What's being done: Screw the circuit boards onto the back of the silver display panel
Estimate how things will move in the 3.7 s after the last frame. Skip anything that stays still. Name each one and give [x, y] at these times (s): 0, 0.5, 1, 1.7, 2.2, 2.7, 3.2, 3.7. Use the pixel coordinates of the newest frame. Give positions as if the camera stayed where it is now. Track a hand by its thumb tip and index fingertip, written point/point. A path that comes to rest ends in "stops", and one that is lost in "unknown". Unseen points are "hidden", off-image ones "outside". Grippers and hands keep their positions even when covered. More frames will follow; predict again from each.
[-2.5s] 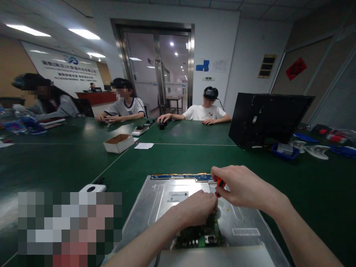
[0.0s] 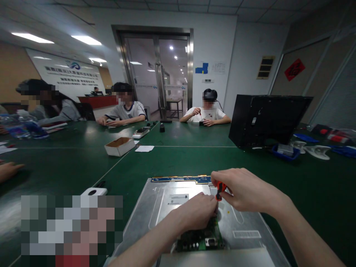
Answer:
right hand: [224, 194]/[216, 191] [219, 191]/[215, 188] [219, 191]/[215, 188] [222, 192]/[215, 187] [221, 191]/[215, 188] [216, 191]/[219, 187] [223, 193]/[215, 187] [221, 192]/[215, 187]

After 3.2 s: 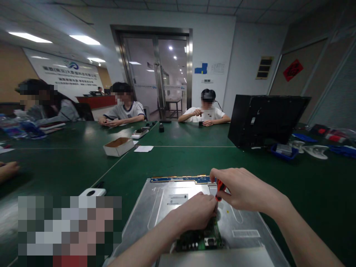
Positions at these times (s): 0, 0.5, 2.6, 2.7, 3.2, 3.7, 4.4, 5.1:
orange and black screwdriver: [219, 194] [219, 194] [244, 188] [243, 183] [240, 182] [236, 185] [236, 183] [245, 230]
right hand: [222, 193]/[215, 187] [220, 191]/[214, 187] [244, 176]/[246, 182] [247, 174]/[248, 180] [243, 176]/[245, 180] [240, 178]/[242, 183] [242, 181]/[247, 174] [251, 229]/[246, 203]

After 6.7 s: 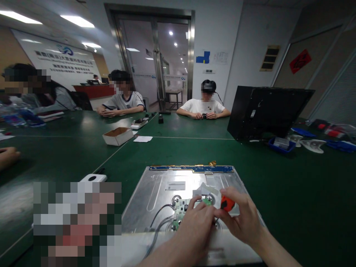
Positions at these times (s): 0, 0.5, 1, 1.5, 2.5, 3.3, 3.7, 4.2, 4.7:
left hand: [212, 230]/[218, 221] [210, 233]/[216, 225] [211, 235]/[218, 225] [210, 240]/[218, 225] stops
right hand: [221, 210]/[220, 192] [223, 206]/[223, 192] [224, 205]/[222, 189] [226, 204]/[223, 185] [222, 205]/[222, 192] [228, 205]/[222, 188] [226, 202]/[225, 190] [231, 206]/[224, 191] [235, 208]/[222, 190]

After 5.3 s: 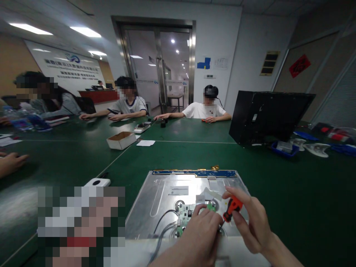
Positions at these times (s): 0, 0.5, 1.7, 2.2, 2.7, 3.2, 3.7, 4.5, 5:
right hand: [236, 212]/[227, 192] [228, 209]/[227, 195] [234, 206]/[227, 194] [234, 207]/[228, 194] [237, 209]/[227, 192] [228, 211]/[232, 201] [230, 207]/[229, 193] [228, 208]/[229, 195] [231, 209]/[229, 192]

